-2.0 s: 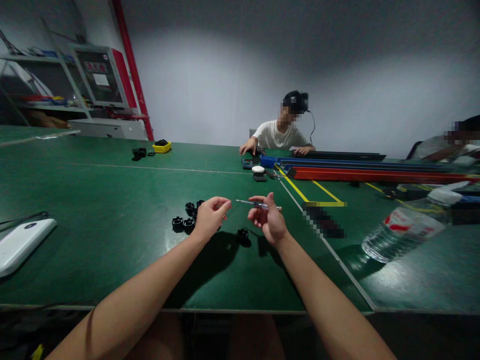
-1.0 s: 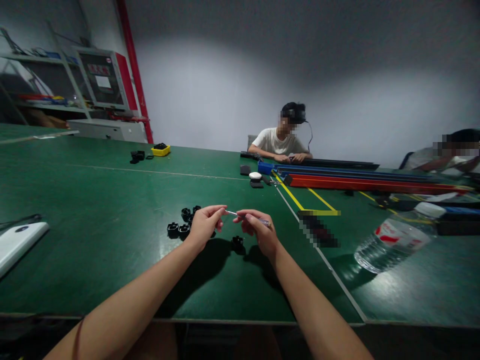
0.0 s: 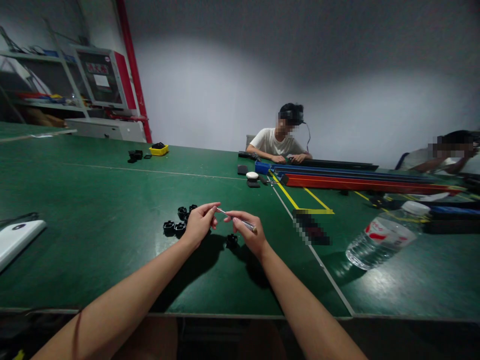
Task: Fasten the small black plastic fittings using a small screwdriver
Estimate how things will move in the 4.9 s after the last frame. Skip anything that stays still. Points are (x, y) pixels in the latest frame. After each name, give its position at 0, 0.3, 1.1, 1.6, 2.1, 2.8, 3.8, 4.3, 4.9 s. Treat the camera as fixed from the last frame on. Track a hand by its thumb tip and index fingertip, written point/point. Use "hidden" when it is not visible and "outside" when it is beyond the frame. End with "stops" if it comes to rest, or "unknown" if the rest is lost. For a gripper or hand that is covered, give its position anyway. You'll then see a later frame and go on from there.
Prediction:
small silver screwdriver: (239, 220) (239, 219) (238, 219) (240, 218) (249, 215) (250, 217) (245, 228) stops
small black plastic fitting: (232, 242) (232, 242) (232, 242) (232, 242) (232, 240) (226, 227) (222, 221) stops
left hand: (220, 207)/(221, 204) (221, 207)/(223, 205) (222, 206)/(222, 201) (223, 209)/(225, 203) (239, 240)/(236, 232) (229, 232)/(233, 222) (225, 226)/(230, 216) stops
right hand: (233, 219)/(226, 215) (233, 219)/(226, 216) (232, 220)/(226, 216) (234, 216)/(228, 215) (241, 209)/(240, 211) (242, 211)/(241, 215) (235, 223)/(233, 229) stops

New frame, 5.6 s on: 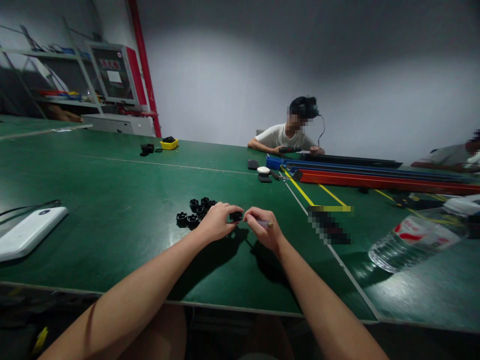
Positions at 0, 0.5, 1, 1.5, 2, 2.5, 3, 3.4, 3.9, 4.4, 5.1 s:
small silver screwdriver: (257, 221) (257, 221) (257, 221) (257, 221) (266, 212) (267, 212) (267, 211) (267, 211) (267, 210) (269, 210) (276, 206)
small black plastic fitting: (235, 216) (236, 217) (236, 217) (235, 218) (228, 222) (228, 222) (225, 223) (224, 223) stops
small black plastic fitting: (182, 220) (182, 220) (182, 220) (182, 220) (182, 220) (182, 220) (182, 220) (182, 220) (185, 217) (187, 214) (201, 204)
left hand: (238, 222)/(243, 214) (237, 222)/(243, 214) (237, 223)/(243, 216) (237, 224)/(242, 217) (231, 229)/(230, 221) (228, 224)/(229, 221) (226, 223)/(230, 221) (227, 223)/(229, 221) (204, 225)/(201, 203) (192, 221)/(187, 214) (200, 211)/(203, 202)
right hand: (247, 217)/(245, 224) (247, 217)/(245, 224) (247, 216)/(246, 224) (247, 216)/(245, 224) (260, 207)/(258, 213) (261, 206)/(260, 212) (261, 206)/(260, 211) (262, 205)/(261, 211) (262, 204)/(261, 210) (263, 204)/(262, 210) (271, 202)/(269, 205)

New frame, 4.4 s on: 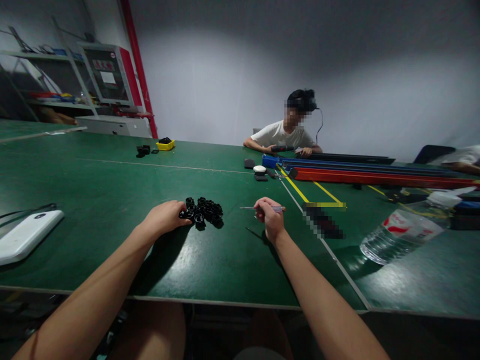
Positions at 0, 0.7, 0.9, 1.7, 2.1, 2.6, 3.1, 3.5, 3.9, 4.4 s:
small silver screwdriver: (263, 208) (271, 204) (271, 204) (273, 205) (271, 204) (268, 209) (266, 210) (265, 211) (266, 210) (265, 206)
small black plastic fitting: (184, 214) (197, 204) (220, 212) (238, 228) (238, 228) (239, 230) (241, 231) stops
left hand: (189, 221)/(184, 214) (197, 211)/(199, 202) (219, 218)/(224, 209) (242, 235)/(244, 226) (240, 234)/(242, 226) (242, 235)/(244, 226) (244, 238)/(248, 228) (248, 236)/(248, 228) (248, 236)/(248, 228) (245, 227)/(245, 219)
right hand: (258, 203)/(257, 208) (266, 200)/(264, 203) (266, 200)/(264, 203) (262, 197)/(261, 201) (260, 200)/(259, 203) (262, 213)/(262, 210) (262, 216)/(261, 213) (262, 216)/(260, 213) (262, 216)/(260, 212) (251, 212)/(257, 207)

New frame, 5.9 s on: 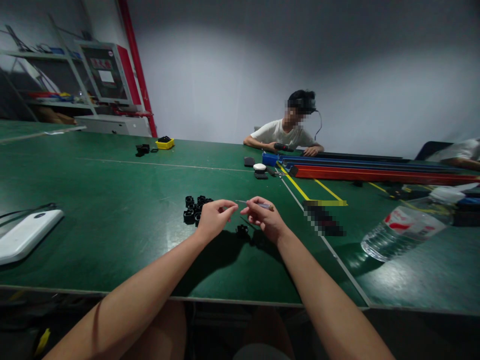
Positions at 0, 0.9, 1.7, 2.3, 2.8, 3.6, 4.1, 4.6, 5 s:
left hand: (238, 207)/(238, 209) (232, 198)/(231, 199) (232, 199)/(232, 198) stops
right hand: (246, 203)/(250, 206) (259, 194)/(243, 206) (249, 205)/(241, 207) (246, 208)/(239, 208) (247, 206)/(240, 207) (246, 209)/(238, 208) stops

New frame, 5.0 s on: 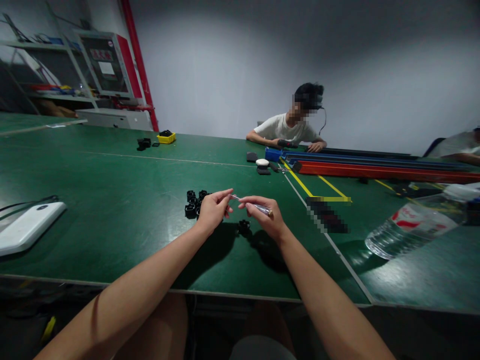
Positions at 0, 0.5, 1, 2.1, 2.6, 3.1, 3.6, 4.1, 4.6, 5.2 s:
small silver screwdriver: (253, 204) (254, 204) (254, 204) (261, 201) (262, 201) (267, 203) (265, 207) (256, 211) stops
small black plastic fitting: (244, 227) (244, 227) (244, 227) (243, 224) (235, 210) (232, 205) (229, 203) (232, 205) stops
left hand: (233, 196)/(235, 190) (232, 195)/(234, 189) (231, 196)/(236, 192) (246, 233)/(244, 223) (234, 215)/(242, 204) (234, 210)/(239, 201) (232, 208)/(237, 197) (233, 210)/(239, 199) stops
right hand: (245, 206)/(239, 203) (246, 205)/(240, 203) (247, 204)/(240, 201) (252, 199)/(248, 200) (254, 199)/(250, 202) (261, 197)/(256, 203) (259, 201)/(253, 210) (247, 209)/(244, 215) stops

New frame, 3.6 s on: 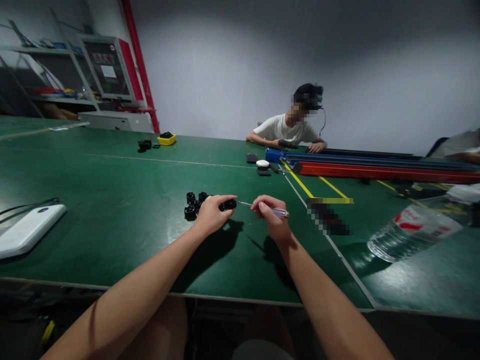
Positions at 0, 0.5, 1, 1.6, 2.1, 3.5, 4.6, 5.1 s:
small silver screwdriver: (265, 209) (256, 213) (254, 214) (256, 213) (255, 214) (263, 206) stops
left hand: (232, 210)/(237, 199) (233, 212)/(239, 200) (233, 213)/(240, 202) (233, 213)/(239, 203) (234, 213)/(240, 203) (230, 211)/(231, 204) (223, 212)/(226, 208) (221, 210)/(225, 207)
right hand: (258, 203)/(252, 212) (247, 211)/(243, 217) (246, 212)/(242, 218) (246, 211)/(242, 217) (246, 212)/(242, 218) (255, 202)/(250, 209) stops

